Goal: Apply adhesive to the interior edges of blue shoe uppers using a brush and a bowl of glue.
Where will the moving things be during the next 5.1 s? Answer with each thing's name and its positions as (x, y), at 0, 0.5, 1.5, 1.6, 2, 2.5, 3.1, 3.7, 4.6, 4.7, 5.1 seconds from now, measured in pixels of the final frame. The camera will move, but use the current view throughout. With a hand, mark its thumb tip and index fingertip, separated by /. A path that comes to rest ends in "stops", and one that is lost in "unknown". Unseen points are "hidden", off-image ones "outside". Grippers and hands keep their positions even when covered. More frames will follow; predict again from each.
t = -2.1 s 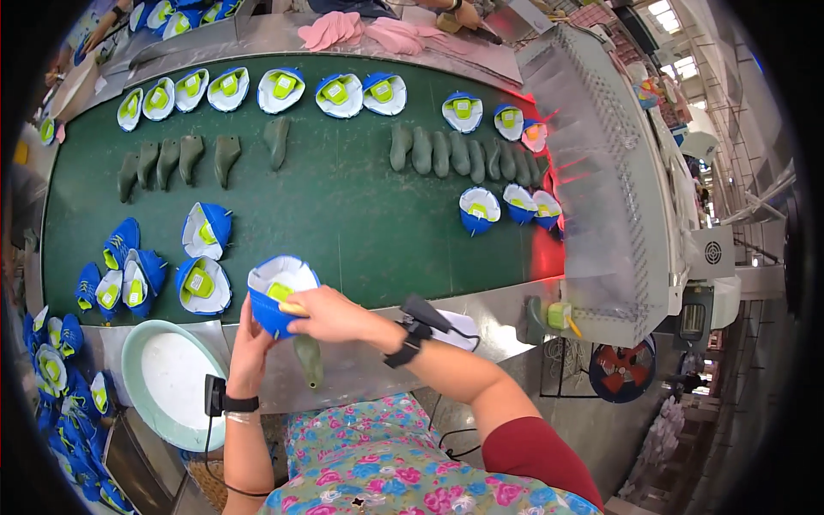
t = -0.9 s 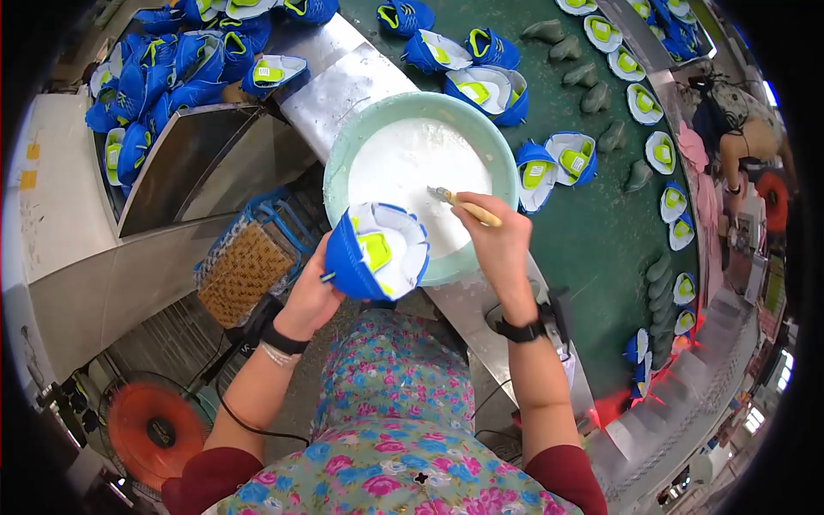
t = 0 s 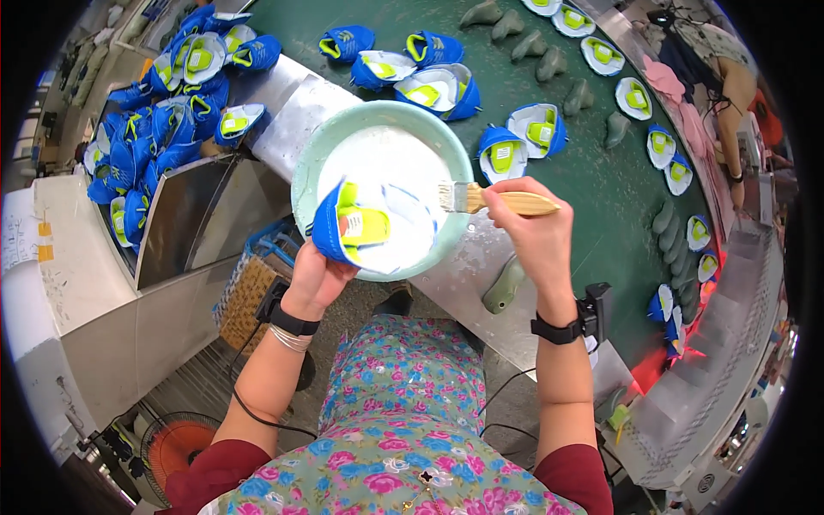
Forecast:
wooden-handled glue brush: (496, 201) (644, 308) (601, 199) (566, 175) (592, 165) (560, 289) (385, 174) (358, 147) (496, 171) (580, 214) (653, 366)
blue shoe upper: (371, 227) (605, 319) (654, 284) stops
blue shoe upper: (537, 130) (537, 130) (537, 130) (537, 130) (579, 124) (520, 273) (357, 382) (296, 203) (445, 240) (500, 251) (621, 257)
blue shoe upper: (502, 154) (502, 154) (502, 154) (475, 154) (497, 119) stops
left hand: (340, 227)/(354, 208) (583, 294)/(586, 281) (482, 145)/(472, 106) (461, 140)/(455, 113) (498, 121)/(504, 87) (486, 312)/(492, 237) (349, 393)/(360, 358) (282, 214)/(291, 188) (418, 220)/(422, 250) (461, 233)/(468, 252) (591, 254)/(593, 233)
right hand: (489, 199)/(490, 195) (645, 304)/(644, 303) (596, 200)/(595, 193) (552, 162)/(549, 152) (559, 166)/(568, 152) (533, 312)/(532, 296) (376, 176)/(381, 168) (347, 149)/(353, 144) (473, 178)/(472, 164) (565, 213)/(564, 209) (659, 361)/(652, 363)

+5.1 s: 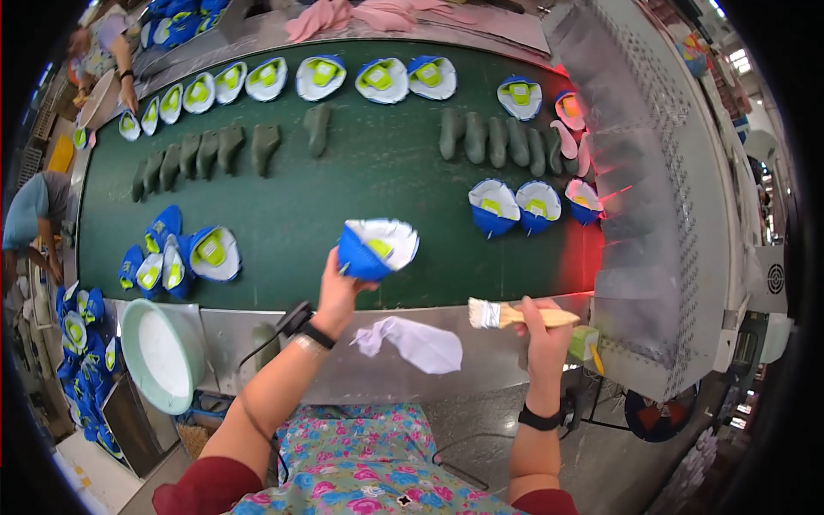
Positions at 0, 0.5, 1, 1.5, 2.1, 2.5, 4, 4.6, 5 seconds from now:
wooden-handled glue brush: (521, 315) (460, 262) (345, 142) (366, 178) (420, 170) (287, 186) (142, 344) (122, 360) (130, 365)
blue shoe upper: (377, 247) (444, 195) stops
blue shoe upper: (214, 254) (214, 254) (214, 254) (214, 254) (214, 254) (216, 241) (254, 458) (147, 385) (129, 378)
dark green shoe last: (317, 129) (317, 129) (331, 120) (360, 130) (422, 125) stops
dark green shoe last: (265, 147) (265, 147) (270, 139) (303, 133) (393, 115) (400, 123) stops
left hand: (361, 265)/(353, 242) (339, 218)/(323, 203) (282, 167)/(262, 154) (314, 160)/(293, 142) (400, 144)/(378, 119) (215, 230)/(208, 219) (254, 479)/(246, 440) (152, 396)/(146, 381) (138, 387)/(129, 373)
right hand: (525, 304)/(519, 311) (448, 236)/(438, 237) (329, 149)/(347, 144) (356, 157)/(363, 162) (415, 150)/(419, 156) (263, 185)/(270, 191) (137, 348)/(141, 339) (123, 364)/(120, 356) (126, 365)/(132, 362)

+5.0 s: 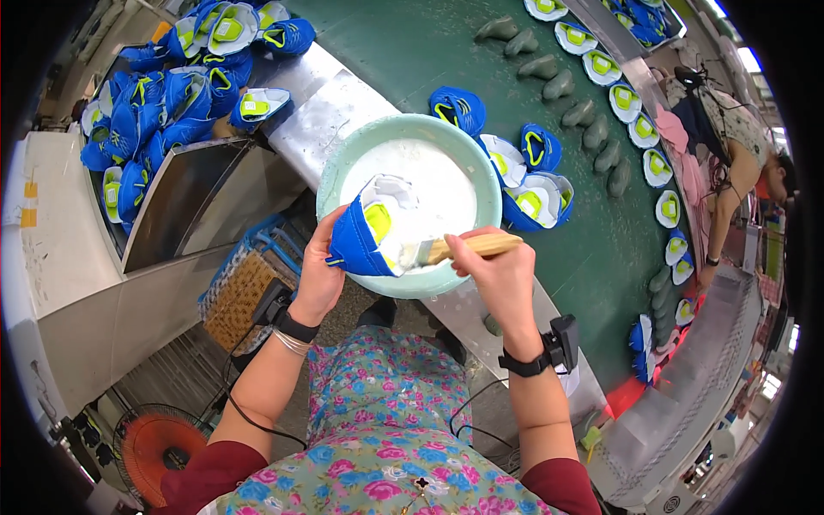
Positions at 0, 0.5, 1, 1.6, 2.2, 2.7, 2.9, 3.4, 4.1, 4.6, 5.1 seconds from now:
wooden-handled glue brush: (461, 247) (557, 279) (630, 386) (635, 377) (577, 218) (614, 268) (601, 292) (418, 181) (424, 173) (526, 171) (628, 352)
blue shoe upper: (376, 228) (443, 279) (620, 333) (635, 309) stops
blue shoe upper: (558, 198) (558, 198) (558, 198) (558, 198) (542, 178) (589, 240) (547, 306) (406, 341) (338, 182) (387, 203) (562, 310)
blue shoe upper: (532, 202) (532, 202) (532, 202) (532, 202) (497, 161) (515, 159) stops
left hand: (349, 239)/(348, 206) (414, 258)/(426, 257) (592, 321)/(599, 316) (593, 295)/(600, 277) (492, 196)/(500, 172) (577, 264)/(588, 215) (543, 321)/(538, 265) (388, 368)/(379, 312) (317, 199)/(306, 162) (356, 190)/(368, 178) (568, 298)/(572, 294)
right hand: (454, 240)/(461, 245) (548, 281)/(550, 270) (634, 383)/(631, 384) (641, 372)/(636, 372) (547, 205)/(548, 196) (593, 276)/(594, 262) (578, 299)/(571, 294) (410, 185)/(413, 176) (410, 166)/(423, 172) (514, 176)/(519, 166) (631, 350)/(629, 350)

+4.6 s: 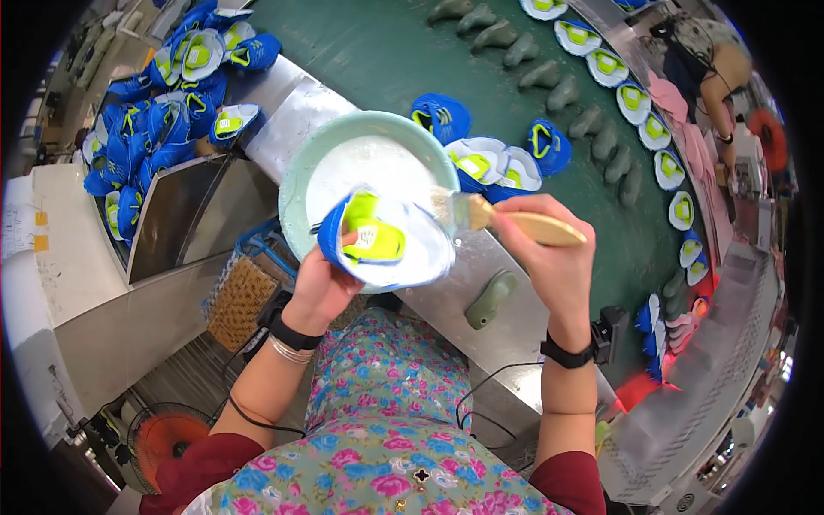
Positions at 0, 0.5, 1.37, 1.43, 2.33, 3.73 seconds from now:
wooden-handled glue brush: (509, 219) (630, 366) (665, 182) (638, 110) outside (604, 85)
blue shoe upper: (384, 239) (570, 327) (636, 314) stops
dark green shoe last: (449, 10) (449, 10) (449, 10) (449, 10) outside hidden
dark green shoe last: (476, 19) (476, 19) (476, 19) (476, 19) (448, 12) hidden
left hand: (351, 235)/(364, 218) (569, 316)/(574, 310) (476, 34)/(468, 23) (449, 1)/outside outside (501, 38)/(492, 30)
right hand: (496, 226)/(501, 213) (633, 364)/(631, 364) (659, 174)/(649, 171) (625, 106)/(619, 107) outside (601, 96)/(605, 101)

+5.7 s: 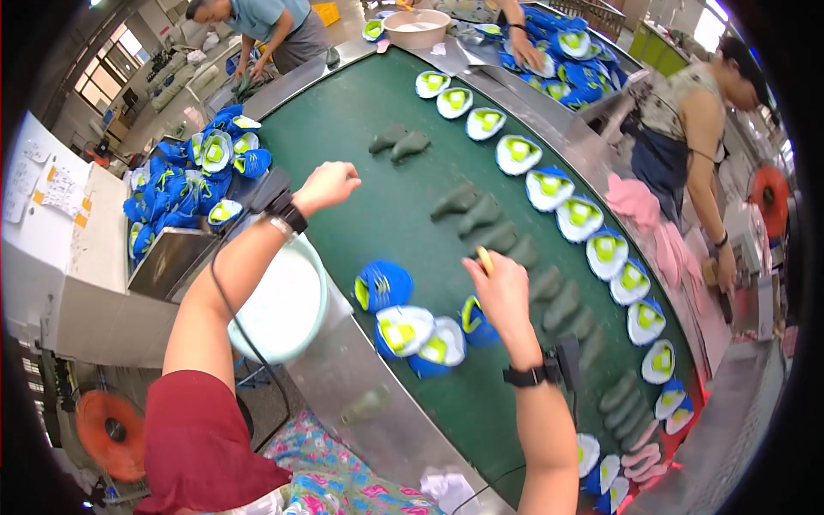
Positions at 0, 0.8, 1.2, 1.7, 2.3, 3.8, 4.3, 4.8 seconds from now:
wooden-handled glue brush: (485, 260) (487, 187) (606, 396) (566, 379) (489, 395) (243, 265) (259, 286) (304, 369)
blue shoe upper: (479, 319) (479, 319) (479, 319) (479, 319) (497, 354) (231, 292) (217, 267) (262, 374)
dark green shoe last: (388, 138) (468, 147) (626, 374) (606, 375) stops
dark green shoe last: (411, 145) (493, 161) (633, 392) (613, 391) stops
left hand: (358, 182)/(354, 176) (449, 179)/(437, 171) (598, 383)/(593, 369) (524, 403)/(525, 399) (489, 335)/(500, 354) (226, 300)/(236, 278) (212, 274)/(222, 261) (267, 349)/(287, 356)
right hand: (468, 264)/(481, 268) (476, 195)/(505, 187) (600, 392)/(620, 388) (563, 367)/(568, 364) (463, 383)/(485, 375) (236, 268)/(241, 260) (252, 280)/(262, 283) (292, 363)/(296, 358)

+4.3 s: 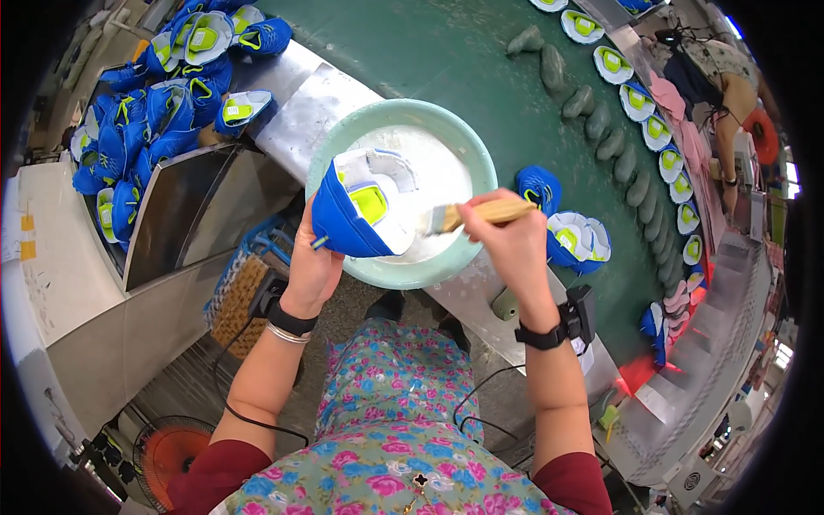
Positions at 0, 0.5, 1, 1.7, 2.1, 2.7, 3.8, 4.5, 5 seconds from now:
wooden-handled glue brush: (476, 215) (635, 304) (638, 408) (641, 343) (646, 341) (596, 284) (395, 157) (426, 167) (621, 215)
blue shoe upper: (653, 321) (653, 321) (653, 321) (647, 324) (650, 326) (665, 340) stops
blue shoe upper: (366, 203) (574, 336) (652, 307) (648, 301) (654, 307) (658, 324) stops
blue shoe upper: (592, 245) (592, 245) (592, 245) (592, 245) (592, 245) (580, 254) (327, 232) (320, 179) (498, 259)
left hand: (330, 217)/(336, 189) (527, 298)/(537, 294) (625, 306)/(631, 292) (615, 302)/(620, 282) (628, 312)/(630, 292) (558, 273)/(564, 254) (299, 263)/(284, 225) (291, 203)/(284, 170) (478, 214)/(517, 229)
right hand: (463, 208)/(471, 210) (626, 304)/(627, 297) (647, 402)/(640, 403) (638, 335)/(642, 331) (644, 342)/(645, 337) (581, 278)/(581, 273) (383, 165)/(386, 156) (404, 167)/(415, 166) (611, 218)/(609, 206)

